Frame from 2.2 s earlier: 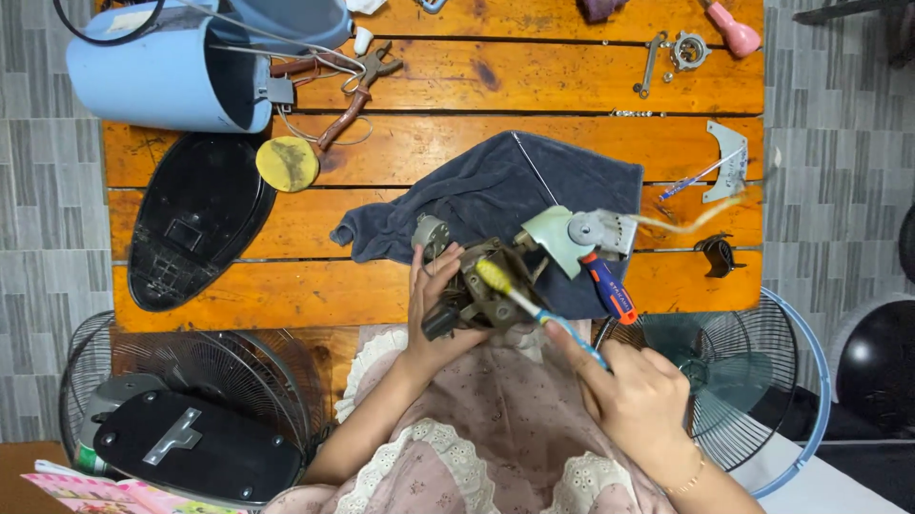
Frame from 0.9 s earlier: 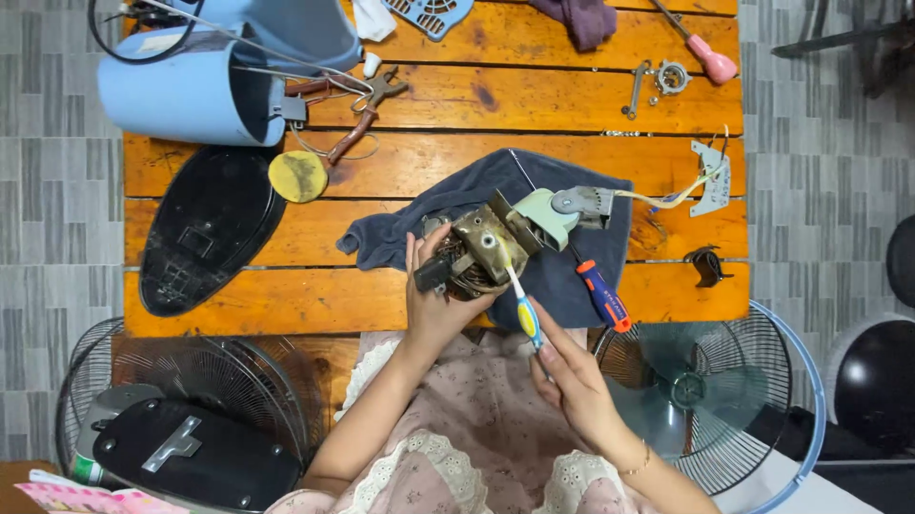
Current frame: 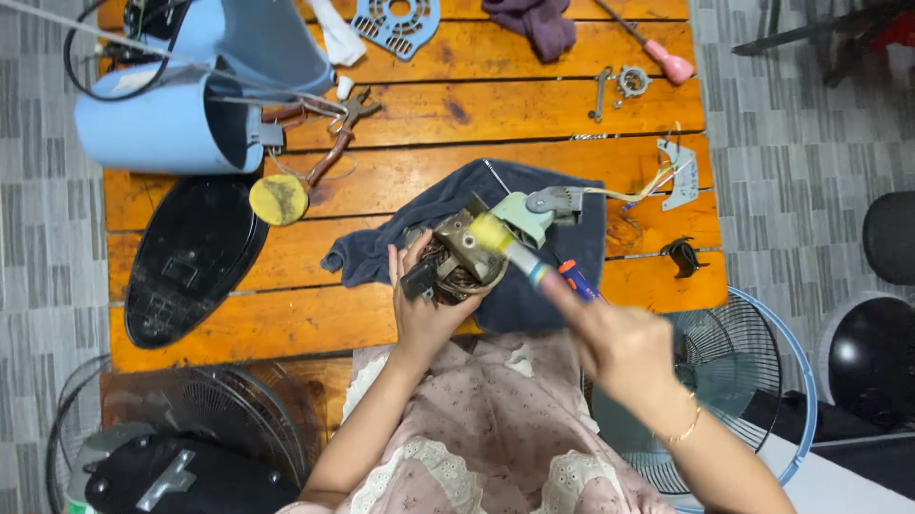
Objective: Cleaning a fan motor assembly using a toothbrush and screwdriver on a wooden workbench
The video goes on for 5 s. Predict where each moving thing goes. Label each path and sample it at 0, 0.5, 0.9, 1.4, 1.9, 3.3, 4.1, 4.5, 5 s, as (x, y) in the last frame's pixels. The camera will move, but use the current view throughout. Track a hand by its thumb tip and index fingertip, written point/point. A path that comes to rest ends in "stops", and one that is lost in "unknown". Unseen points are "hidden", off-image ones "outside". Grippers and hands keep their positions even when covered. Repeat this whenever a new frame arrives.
yellow and blue toothbrush: (526, 261) (580, 242) (545, 258) (607, 203) (513, 273) (465, 248) (482, 252) (515, 244) (724, 322)
metal fan motor assembly with green bracket: (460, 257) (486, 243) (469, 251) (464, 249) (470, 252) (468, 255) (462, 266) (477, 269) (491, 253)
left hand: (486, 290)/(434, 232) (502, 285)/(454, 222) (494, 278)/(443, 227) (485, 289)/(434, 228) (490, 287)/(438, 225) (360, 284)/(364, 287) (467, 281)/(441, 241) (485, 286)/(468, 235) (489, 274)/(472, 234)
right hand: (583, 321)/(551, 286) (617, 314)/(609, 266) (593, 320)/(581, 286) (634, 266)/(621, 229) (569, 320)/(543, 290) (503, 262)/(504, 262) (510, 273)/(512, 277) (522, 274)/(533, 278) (674, 287)/(655, 281)

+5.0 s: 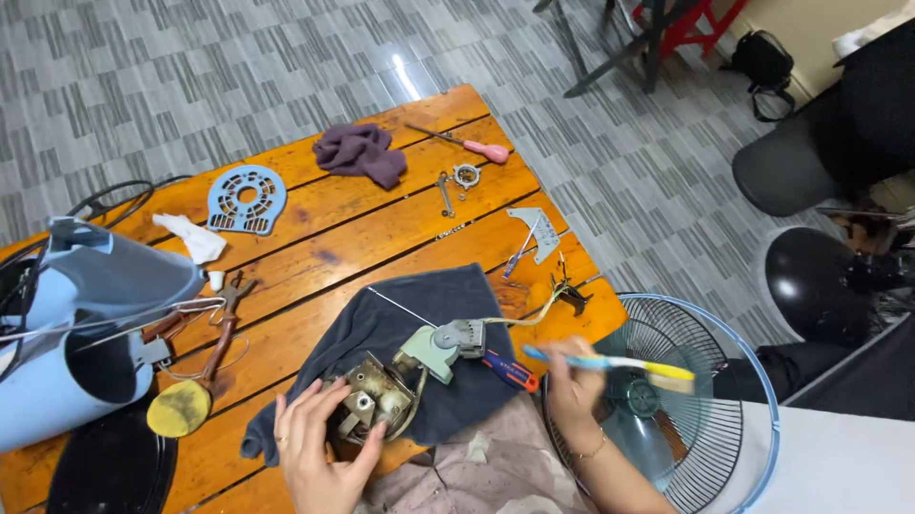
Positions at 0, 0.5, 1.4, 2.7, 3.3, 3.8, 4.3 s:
yellow and blue toothbrush: (608, 363) (500, 362) (450, 402) (464, 410) (400, 430) (403, 404) (409, 393)
metal fan motor assembly with green bracket: (373, 401) (358, 406) (360, 420) (352, 429) (369, 417) (371, 419) (370, 411)
left hand: (380, 421)/(348, 393) (360, 427)/(328, 404) (373, 437)/(330, 410) (369, 435)/(334, 413) (391, 426)/(344, 407) (389, 423)/(344, 404) (391, 414)/(343, 399)
right hand: (557, 349)/(542, 348) (482, 363)/(485, 365) (456, 398)/(451, 387) (485, 449)/(487, 432) (473, 457)/(426, 434) (473, 439)/(423, 408) (465, 424)/(423, 395)

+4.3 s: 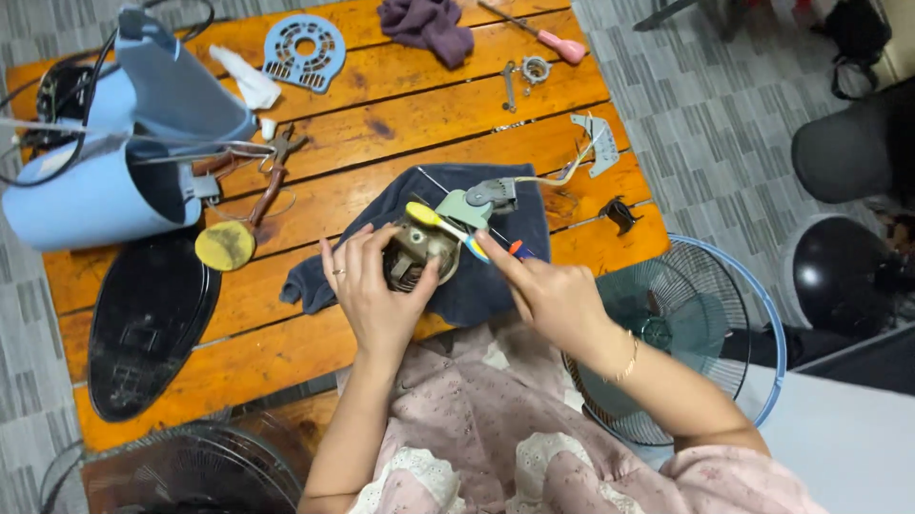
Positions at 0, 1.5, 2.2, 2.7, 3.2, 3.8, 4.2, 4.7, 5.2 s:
yellow and blue toothbrush: (465, 238) (489, 262) (466, 281) (506, 292) (497, 260) (490, 255) (539, 206) (493, 208) (471, 240)
left hand: (439, 261)/(398, 235) (434, 259)/(394, 237) (420, 258)/(383, 237) (439, 271)/(401, 246) (445, 256)/(406, 231) stops
right hand: (513, 278)/(479, 241) (523, 295)/(500, 267) (501, 315)/(480, 278) (561, 336)/(526, 290) (542, 281)/(513, 264) (525, 279)/(503, 256) (571, 238)/(557, 207) (530, 244)/(518, 216) (510, 275)/(485, 240)

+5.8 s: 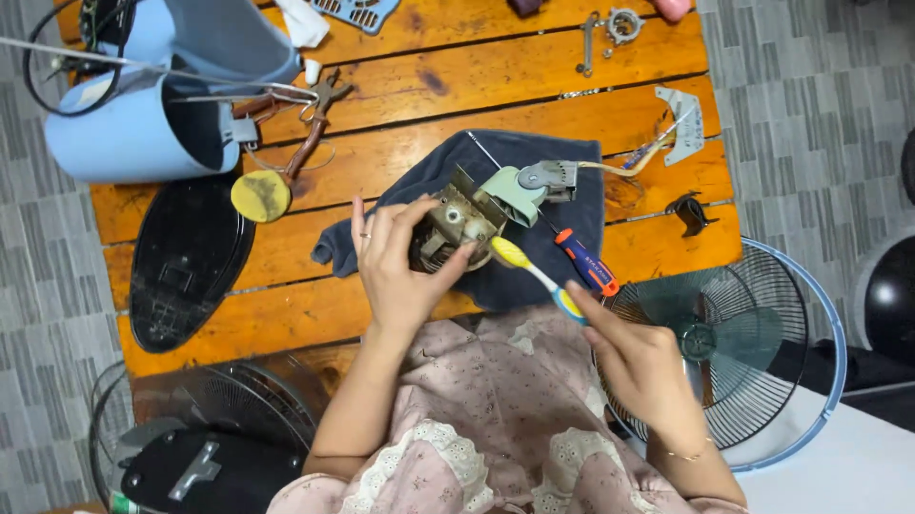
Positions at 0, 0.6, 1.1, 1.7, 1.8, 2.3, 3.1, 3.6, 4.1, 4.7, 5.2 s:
yellow and blue toothbrush: (553, 287) (500, 266) (502, 288) (487, 323) (493, 317) (491, 285) (480, 247) (479, 245) (559, 289) (507, 286) (615, 250)
metal fan motor assembly with green bracket: (452, 233) (439, 241) (440, 248) (413, 245) (416, 245) (436, 251) (443, 249) (433, 252) (426, 245) (429, 248) (416, 256)
left hand: (472, 241)/(436, 206) (454, 263)/(416, 226) (459, 269)/(422, 234) (409, 271)/(375, 233) (411, 272)/(376, 234) (435, 273)/(403, 240) (457, 270)/(417, 233) (455, 268)/(413, 233) (437, 253)/(402, 227) (448, 260)/(406, 230) (430, 266)/(389, 236)
right hand: (590, 335)/(575, 288) (545, 317)/(515, 275) (553, 343)/(522, 293) (571, 386)/(506, 324) (571, 376)/(514, 314) (536, 332)/(511, 290) (527, 276)/(540, 290) (524, 275)/(548, 291) (595, 338)/(605, 336) (543, 326)/(538, 316) (604, 288)/(587, 289)

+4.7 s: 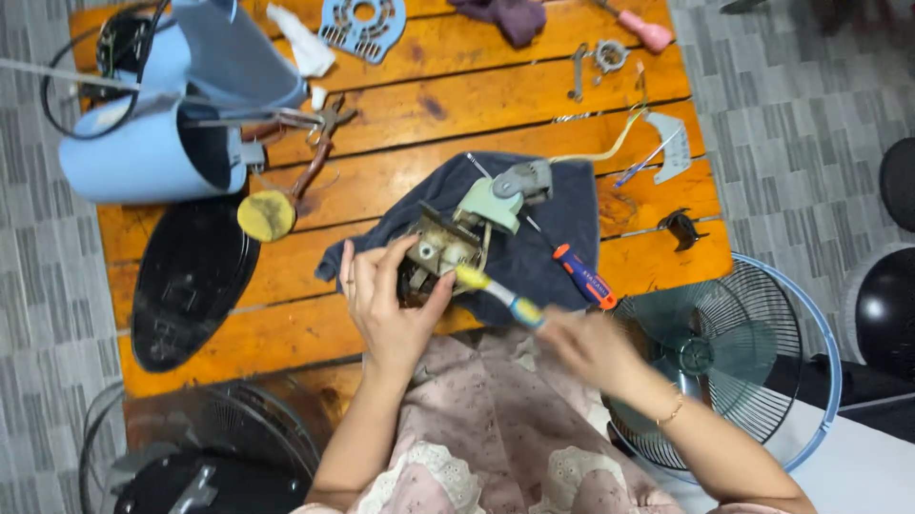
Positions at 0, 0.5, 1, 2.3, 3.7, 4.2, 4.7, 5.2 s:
yellow and blue toothbrush: (509, 298) (612, 262) (515, 291) (490, 324) (555, 261) (560, 257) (504, 293) (508, 306)
metal fan motor assembly with green bracket: (436, 260) (423, 267) (426, 271) (424, 266) (415, 246) (413, 248) (423, 250) (446, 242)
left hand: (454, 272)/(414, 242) (437, 278)/(397, 249) (441, 286)/(405, 257) (436, 287)/(394, 262) (422, 259)/(384, 230) (417, 264)/(385, 231) (433, 268)/(401, 231) (456, 253)/(420, 225)
right hand: (546, 338)/(541, 328) (604, 299)/(587, 300) (548, 318)/(552, 313) (503, 346)/(510, 363) (589, 280)/(600, 285) (597, 272)/(615, 277) (539, 302)/(542, 294) (547, 335)/(571, 349)

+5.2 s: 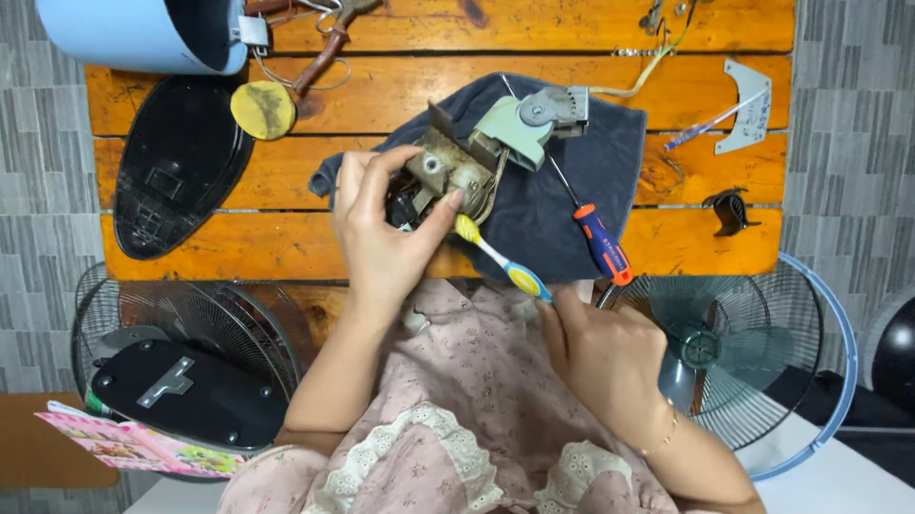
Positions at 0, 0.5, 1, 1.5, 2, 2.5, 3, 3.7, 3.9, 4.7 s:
yellow and blue toothbrush: (508, 266) (603, 253) (500, 276) (514, 268) (553, 244) (491, 223) (523, 257) (534, 260) (590, 224) (598, 211)
metal fan motor assembly with green bracket: (448, 178) (430, 181) (444, 202) (438, 193) (424, 197) (434, 212) (429, 228) (437, 246) (455, 249) (457, 270)
left hand: (457, 193)/(420, 151) (434, 189)/(400, 155) (464, 221)/(419, 179) (462, 207)/(416, 171) (428, 219)/(400, 171) (430, 258)/(405, 203) (426, 293)/(400, 236) (437, 308)/(420, 263) (460, 326)/(446, 282) (457, 334)/(454, 312)
right hand: (544, 306)/(568, 327) (639, 301)/(670, 329) (541, 312)/(560, 319) (556, 303)/(579, 320) (588, 286)/(598, 298) (513, 287)/(510, 232) (573, 300)/(544, 261) (584, 301)/(559, 260) (643, 266)/(620, 226) (634, 267)/(615, 224)

